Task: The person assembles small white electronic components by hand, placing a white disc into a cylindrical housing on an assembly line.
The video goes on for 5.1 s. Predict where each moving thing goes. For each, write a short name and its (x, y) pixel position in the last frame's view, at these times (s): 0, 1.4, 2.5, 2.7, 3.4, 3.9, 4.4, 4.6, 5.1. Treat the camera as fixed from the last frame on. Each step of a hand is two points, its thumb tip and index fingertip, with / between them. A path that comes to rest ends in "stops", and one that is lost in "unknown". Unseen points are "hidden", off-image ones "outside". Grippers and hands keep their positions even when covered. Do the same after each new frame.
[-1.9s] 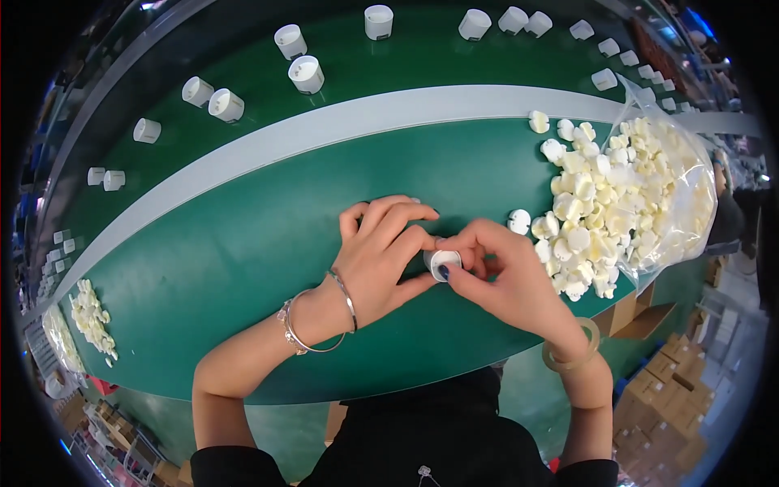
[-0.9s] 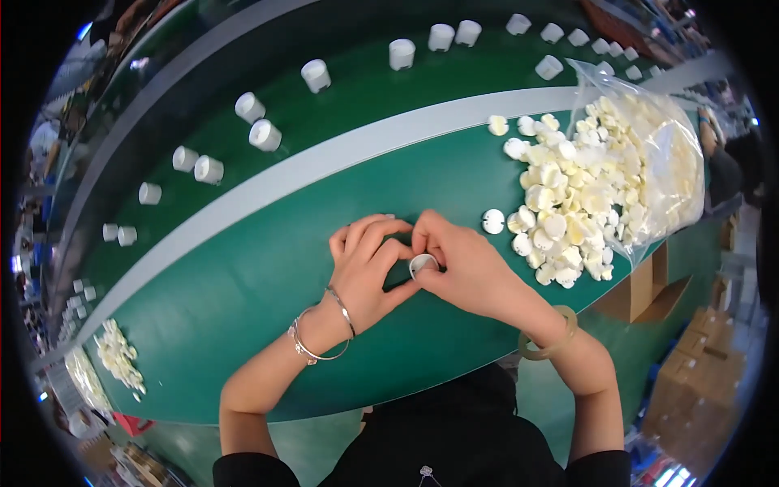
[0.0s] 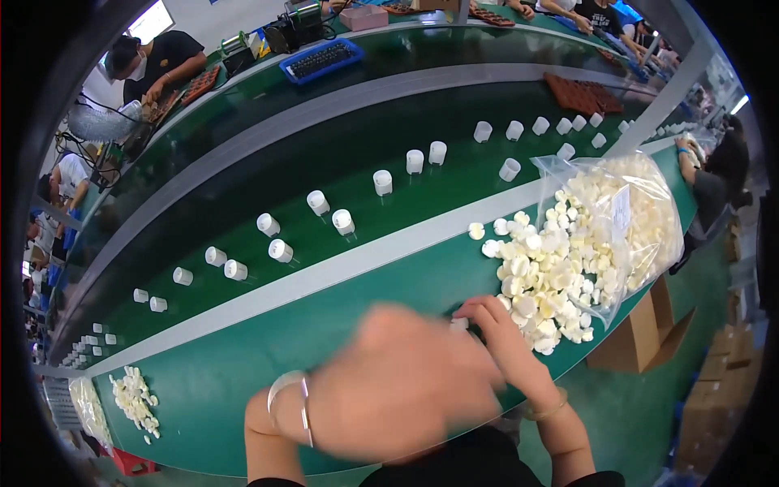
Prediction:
small white disc: (459, 324) (396, 325) (400, 309) stops
left hand: (444, 373)/(460, 371) (194, 476)/outside outside (183, 449)/(206, 465) outside outside outside outside (116, 394)/(112, 367)
right hand: (459, 338)/(459, 315) (395, 339)/(386, 315) (399, 325)/(391, 291) (398, 326)/(391, 293) (402, 325)/(394, 293) (399, 332)/(391, 302) stops

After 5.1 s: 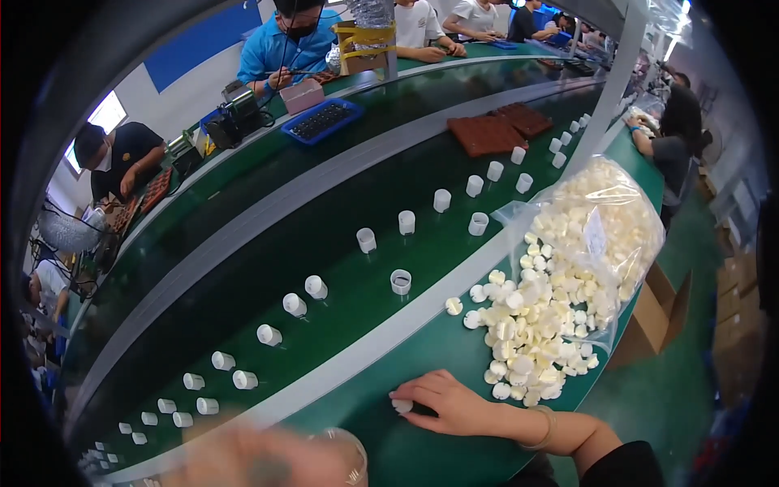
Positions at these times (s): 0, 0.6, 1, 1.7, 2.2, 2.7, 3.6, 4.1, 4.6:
white cylindrical housing: (400, 281) (400, 320) (423, 387) (428, 386) (427, 386) (344, 323) (306, 353) stops
white cylindrical housing: (478, 223) (478, 223) (478, 223) (478, 223) (478, 223) (478, 223) (451, 336) (450, 379) (453, 378)
small white disc: (402, 404) (431, 364) (436, 385) (436, 383) hidden hidden hidden hidden hidden
small white disc: hidden hidden (456, 303) (456, 303) (456, 303) (456, 303) (487, 345) (453, 379) (453, 378)
left hand: outside (407, 329)/(399, 305) (433, 401)/(416, 355) (437, 400)/(413, 353) (438, 398)/(415, 354) (353, 331)/(328, 296) (456, 351)/(450, 313) (453, 396)/(435, 344) (457, 392)/(436, 343)
right hand: (405, 419)/(390, 396) (435, 378)/(427, 353) (443, 396)/(431, 377) (441, 386)/(432, 376) (439, 382)/(435, 374) (469, 298)/(456, 283) (496, 356)/(490, 342) (468, 388)/(454, 375) (462, 382)/(454, 374)

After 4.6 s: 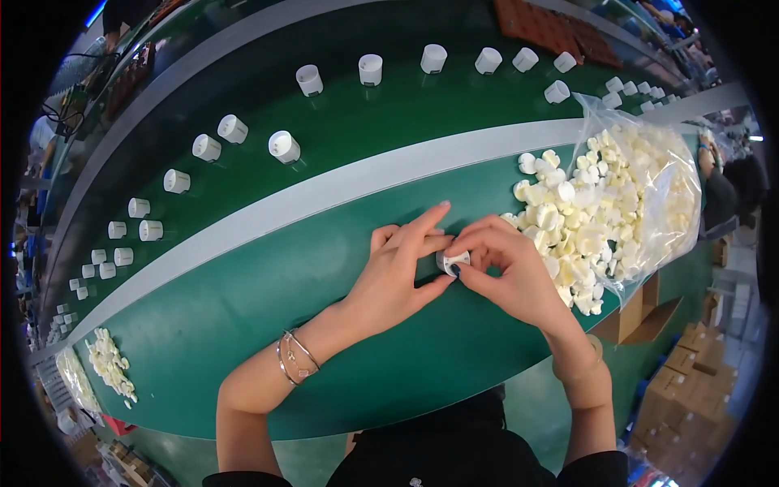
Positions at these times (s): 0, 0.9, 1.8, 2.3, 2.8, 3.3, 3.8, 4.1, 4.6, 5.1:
white cylindrical housing: (453, 261) (450, 257) (287, 136) stops
white cylindrical housing: (556, 93) (556, 93) (556, 93) (488, 156) (442, 271) (446, 271) (447, 270) (448, 274) (372, 121) (365, 128)
small white disc: hidden hidden hidden (485, 244) (452, 274) (451, 272) hidden hidden hidden hidden
small white disc: hidden hidden hidden hidden hidden hidden hidden hidden (515, 244) (441, 205)
left hand: (446, 280)/(446, 205) (447, 276)/(455, 210) (520, 108)/(524, 79) (474, 173)/(485, 91) (432, 290)/(435, 223) (442, 288)/(440, 222) (444, 285)/(444, 224) (438, 284)/(459, 237) (372, 142)/(368, 103) (435, 211)/(445, 201)
right hand: (460, 270)/(455, 255) (458, 254)/(458, 235) (501, 233)/(497, 216) (506, 261)/(486, 231) (466, 292)/(450, 264) (459, 284)/(446, 259) (449, 265)/(452, 256) (457, 273)/(453, 251) (529, 260)/(519, 239) (454, 228)/(445, 197)

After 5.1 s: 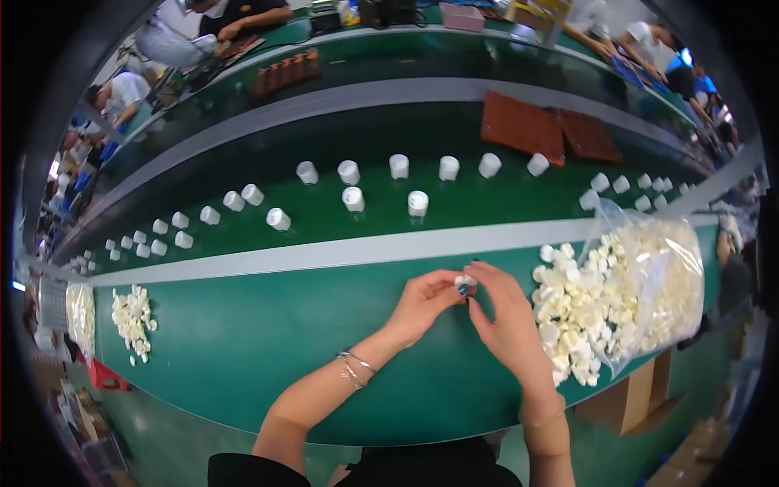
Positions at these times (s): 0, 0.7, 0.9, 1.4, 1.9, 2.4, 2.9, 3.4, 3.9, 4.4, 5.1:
white cylindrical housing: (589, 200) (589, 200) (589, 200) (589, 200) (589, 200) (589, 200) (589, 200) (589, 200) (589, 200) (589, 200) (513, 313)
small white disc: (465, 282) (458, 285) (460, 283) (475, 281) (484, 274) hidden hidden hidden (472, 283) (495, 305) (530, 338)
left hand: (459, 288)/(469, 281) (452, 286)/(469, 275) (451, 285)/(468, 274) (466, 281)/(482, 272) (475, 278)/(491, 271) (481, 257)/(499, 256) (482, 253)/(500, 254) (489, 248)/(506, 252) (469, 281)/(486, 281) (474, 320)/(480, 322) (484, 340)/(497, 317)
right hand: (473, 303)/(470, 275) (459, 296)/(458, 267) (462, 294)/(460, 266) (472, 294)/(475, 272) (481, 284)/(486, 262) (421, 312)/(426, 275) (472, 293)/(471, 269) (481, 272)/(481, 253) (474, 297)/(471, 272) (488, 314)/(504, 288) (526, 353)/(535, 326)

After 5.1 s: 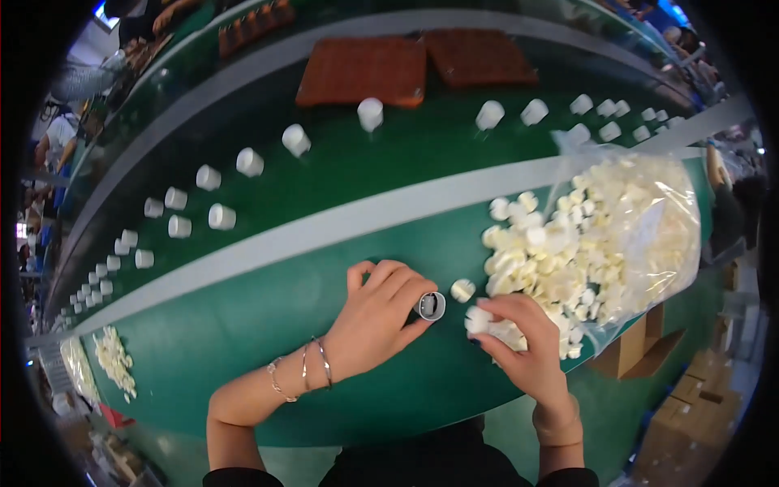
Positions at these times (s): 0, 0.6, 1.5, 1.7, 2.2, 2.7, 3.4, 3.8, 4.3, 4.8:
white cylindrical housing: (430, 306) (412, 308) (423, 310) (394, 279) (304, 193) (279, 212) stops
small white disc: (478, 320) (426, 312) hidden hidden hidden hidden hidden hidden hidden hidden
small white disc: (463, 290) (463, 290) (463, 290) (463, 290) (460, 277) (389, 269) (408, 282) (417, 286) (424, 290) (413, 289)
left hand: (423, 324)/(432, 295) (414, 328)/(418, 298) (425, 319)/(423, 295) (395, 288)/(394, 260) (324, 223)/(314, 193) (389, 261)/(397, 259) (408, 267)/(419, 272) (419, 269)/(426, 273) (425, 276)/(433, 270) (400, 279)/(411, 279)
right hand: (477, 339)/(482, 306) (430, 329)/(426, 304) (427, 305)/(431, 290) (465, 313)/(459, 282) (474, 278)/(470, 256) (403, 280)/(392, 257) (415, 288)/(402, 265) (424, 287)/(412, 265) (426, 294)/(416, 271) (413, 299)/(415, 273)

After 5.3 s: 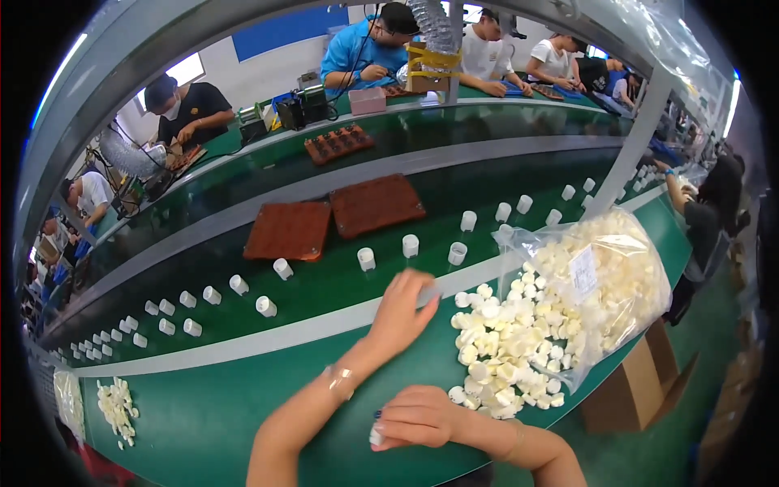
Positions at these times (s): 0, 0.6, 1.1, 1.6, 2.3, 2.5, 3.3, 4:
white cylindrical housing: (430, 291) (386, 401) (391, 406) (399, 403) (396, 382) (315, 291) (297, 303) (297, 303)
small white disc: (376, 436) (435, 398) (404, 411) (410, 407) hidden hidden hidden hidden
small white disc: hidden hidden hidden hidden hidden (492, 357) (404, 363) (451, 334)
left hand: (435, 304)/(429, 286) (400, 421)/(402, 375) (403, 426)/(398, 377) (410, 420)/(405, 373) (393, 390)/(395, 358) (320, 303)/(314, 280) (401, 360)/(403, 359) (468, 261)/(458, 238)
right hand: (372, 436)/(375, 425) (441, 418)/(431, 384) (410, 424)/(401, 402) (417, 414)/(409, 397) (446, 380)/(438, 363) (499, 366)/(491, 354) (407, 371)/(403, 352) (448, 353)/(455, 320)

